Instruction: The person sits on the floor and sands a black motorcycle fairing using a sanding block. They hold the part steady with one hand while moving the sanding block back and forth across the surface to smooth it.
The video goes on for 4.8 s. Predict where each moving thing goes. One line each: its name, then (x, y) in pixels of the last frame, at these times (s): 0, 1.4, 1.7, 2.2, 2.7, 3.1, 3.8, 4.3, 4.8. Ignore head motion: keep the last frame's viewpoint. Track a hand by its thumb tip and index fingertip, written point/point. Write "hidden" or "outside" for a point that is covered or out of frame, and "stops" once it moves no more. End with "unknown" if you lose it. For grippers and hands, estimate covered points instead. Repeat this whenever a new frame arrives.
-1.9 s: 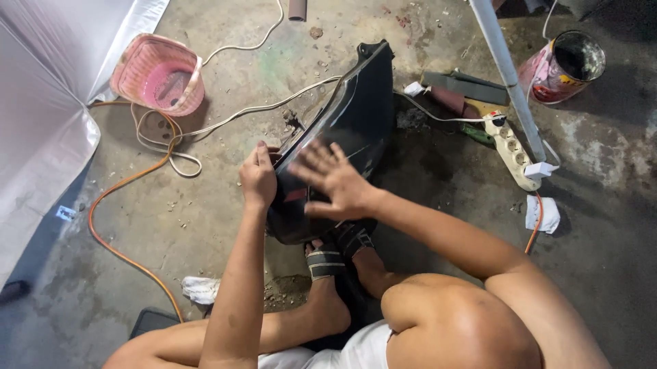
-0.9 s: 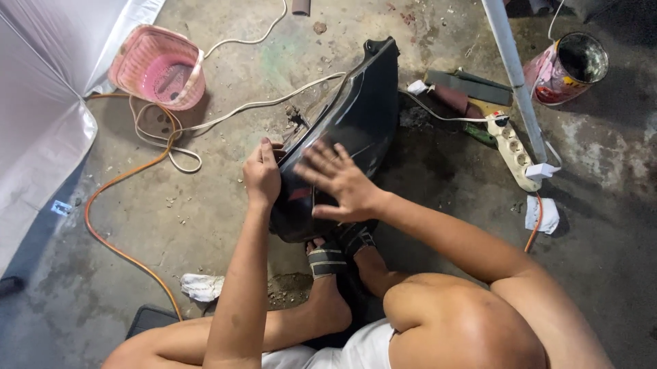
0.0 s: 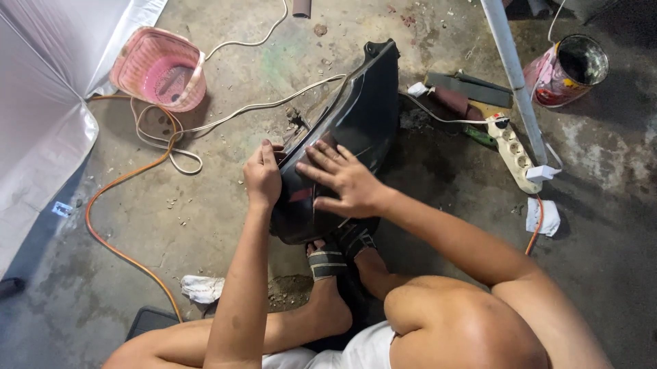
brown sandpaper piece: (321, 151) (324, 136) (315, 150) (309, 159) (328, 134) (314, 159) (312, 164) (325, 145) (320, 142)
right hand: (314, 199)/(299, 157) (312, 190)/(300, 149) (309, 198)/(295, 160) (305, 215)/(289, 172) (314, 196)/(303, 147) (311, 222)/(294, 175) (317, 212)/(298, 169) (316, 197)/(302, 156) (319, 181)/(304, 152)

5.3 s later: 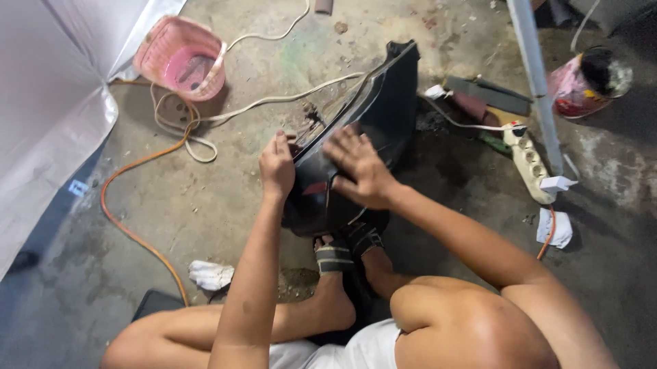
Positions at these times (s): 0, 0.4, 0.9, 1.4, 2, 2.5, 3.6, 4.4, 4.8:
brown sandpaper piece: (345, 140) (337, 139) (366, 122) (345, 137) (339, 142) (355, 137) (369, 129) (365, 138) (374, 123)
right hand: (332, 188)/(321, 150) (330, 194)/(318, 150) (352, 158)/(349, 124) (332, 180)/(327, 139) (318, 192)/(319, 141) (304, 185)/(328, 136) (321, 163)/(349, 125) (327, 164)/(348, 124) (333, 148)/(354, 116)

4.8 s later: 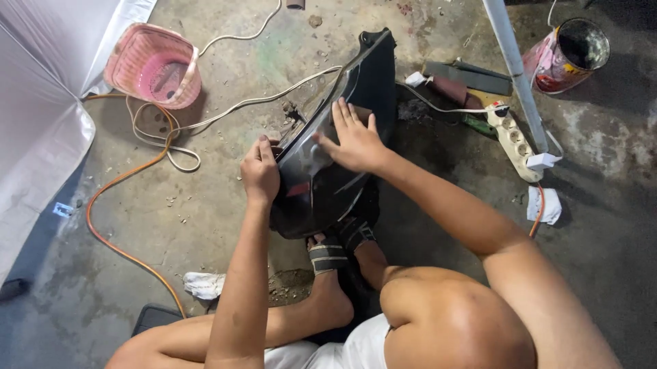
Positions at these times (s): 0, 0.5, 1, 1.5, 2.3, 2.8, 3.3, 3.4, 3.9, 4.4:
brown sandpaper piece: (354, 116) (347, 134) (351, 122) (351, 116) (343, 131) (358, 111) (353, 122) (355, 121) (354, 123) (337, 136)
right hand: (315, 145)/(334, 110) (312, 156)/(328, 120) (306, 151)/(327, 114) (311, 147)/(330, 108) (306, 171)/(322, 124) (316, 146)/(335, 109) (312, 155)/(333, 115) (313, 158)/(334, 117) (313, 159)/(338, 117) (304, 183)/(319, 133)

